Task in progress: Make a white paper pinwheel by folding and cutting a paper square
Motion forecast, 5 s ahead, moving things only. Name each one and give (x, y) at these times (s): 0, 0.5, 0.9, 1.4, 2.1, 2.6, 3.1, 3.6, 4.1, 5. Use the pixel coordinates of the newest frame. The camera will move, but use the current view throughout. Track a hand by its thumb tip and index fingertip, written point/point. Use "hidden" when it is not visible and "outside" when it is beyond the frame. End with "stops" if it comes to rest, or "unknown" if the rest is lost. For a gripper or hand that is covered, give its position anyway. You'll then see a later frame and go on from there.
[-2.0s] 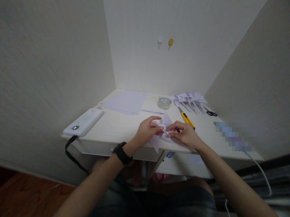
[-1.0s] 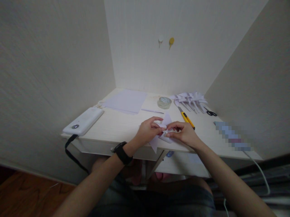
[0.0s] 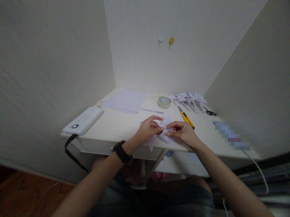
white paper pinwheel: (163, 130) (165, 128) (165, 129) (166, 130) (162, 131) (161, 125) (160, 123) (161, 123) (162, 121) (160, 124)
short thin white paper rod: hidden hidden hidden hidden hidden hidden hidden (162, 110) (160, 113) (162, 117)
left hand: (165, 129)/(162, 121) (166, 133)/(164, 121) (168, 130)/(159, 122) (162, 133)/(162, 122) (159, 132)/(163, 123) (159, 116)/(161, 112) (157, 115)/(156, 109) (161, 111)/(161, 111) (157, 113)/(161, 113) (162, 119)/(164, 115)
right hand: (165, 133)/(167, 130) (164, 132)/(167, 125) (164, 129)/(168, 124) (169, 136)/(164, 124) (162, 139)/(160, 128) (162, 133)/(164, 129) (164, 135)/(165, 130) (162, 131)/(163, 126) (160, 126)/(163, 123) (160, 126)/(162, 125)

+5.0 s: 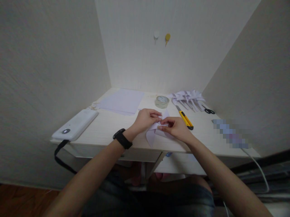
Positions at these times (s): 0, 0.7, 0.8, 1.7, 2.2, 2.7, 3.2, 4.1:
right hand: (158, 127)/(160, 126) (163, 129)/(162, 126) stops

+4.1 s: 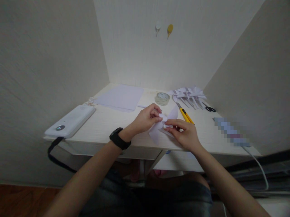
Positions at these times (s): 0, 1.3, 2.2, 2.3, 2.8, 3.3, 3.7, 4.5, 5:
white paper pinwheel: (163, 124) (162, 125) (161, 126) (162, 126) (162, 127) (163, 124) (167, 118) (162, 122) (161, 125)
left hand: (162, 120)/(159, 114) (161, 118)/(161, 116) (164, 120)/(161, 116) (164, 120)/(161, 116) (163, 121)/(162, 117) (150, 110)/(147, 110) (163, 138)/(151, 126) (165, 133)/(156, 128) (162, 136)/(156, 133)
right hand: (166, 127)/(164, 125) (162, 128)/(165, 125) (162, 126)/(165, 122) (162, 125)/(165, 122) (164, 123)/(163, 124) (169, 120)/(167, 122) (173, 120)/(171, 119) (158, 112)/(161, 117) (159, 121)/(158, 119)

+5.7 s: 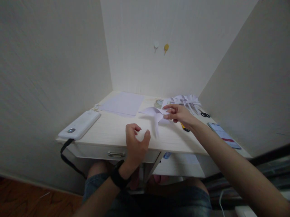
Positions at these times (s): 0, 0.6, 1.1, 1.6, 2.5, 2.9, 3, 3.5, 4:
white paper pinwheel: (158, 115) (161, 109) (159, 107) (160, 109) (159, 111) (162, 108) stops
left hand: (147, 130)/(141, 130) (162, 111)/(159, 109) (160, 109)/(156, 110) (159, 110)/(157, 110) (157, 106)/(157, 111) (154, 111)/(160, 108) (156, 114)/(162, 107) (166, 118)/(166, 110) (164, 115)/(164, 113)
right hand: (164, 118)/(164, 110) (164, 114)/(165, 110) (161, 110)/(162, 109) (161, 112)/(163, 110) (164, 113)/(165, 111) (166, 111)/(167, 109) (167, 110)/(169, 108) (166, 110)/(170, 106) (164, 110)/(169, 107)

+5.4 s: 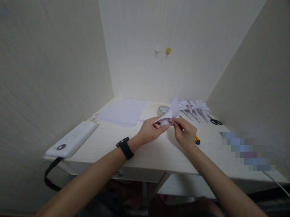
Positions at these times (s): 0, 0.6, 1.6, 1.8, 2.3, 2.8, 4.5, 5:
white paper pinwheel: (169, 117) (169, 117) (167, 120) (165, 121) (164, 124) (166, 124) (157, 121) (158, 122)
left hand: (168, 127)/(168, 119) (168, 126)/(168, 120) (161, 125)/(166, 126) (159, 126)/(164, 127) (160, 127)/(161, 129) (164, 127)/(160, 128) (158, 123)/(150, 126) (158, 121)/(153, 126)
right hand: (174, 122)/(170, 122) (173, 123)/(169, 123) (172, 123)/(168, 123) (172, 123)/(168, 123) (171, 124)/(167, 126) (168, 128)/(166, 130) (180, 123)/(181, 119) (181, 122)/(181, 119)

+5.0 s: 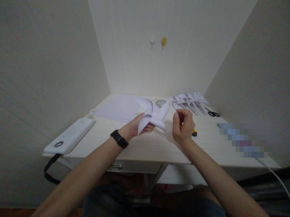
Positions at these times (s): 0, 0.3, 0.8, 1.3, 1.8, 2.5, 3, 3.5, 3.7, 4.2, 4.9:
white paper pinwheel: (154, 116) (154, 116) (156, 115) (155, 117) (160, 119) (162, 115) (164, 116) (163, 116) (164, 116) (162, 117) (164, 121)
left hand: (154, 115)/(148, 120) (155, 115)/(148, 119) (155, 117)/(150, 121) (158, 121)/(153, 122) (159, 115)/(153, 122) (161, 114)/(157, 116) (160, 111)/(159, 115) (161, 115)/(160, 114) (162, 116)/(161, 115) (158, 117)/(154, 115) (161, 119)/(154, 118)
right hand: (176, 115)/(176, 112) (178, 115)/(178, 111) (165, 120)/(162, 117) (162, 121)/(159, 120) (162, 122)/(161, 123) (165, 121)/(162, 120) (165, 121)/(163, 121) (165, 122)/(163, 122) (166, 122)/(162, 123) (163, 123)/(165, 111) (160, 126)/(162, 120)

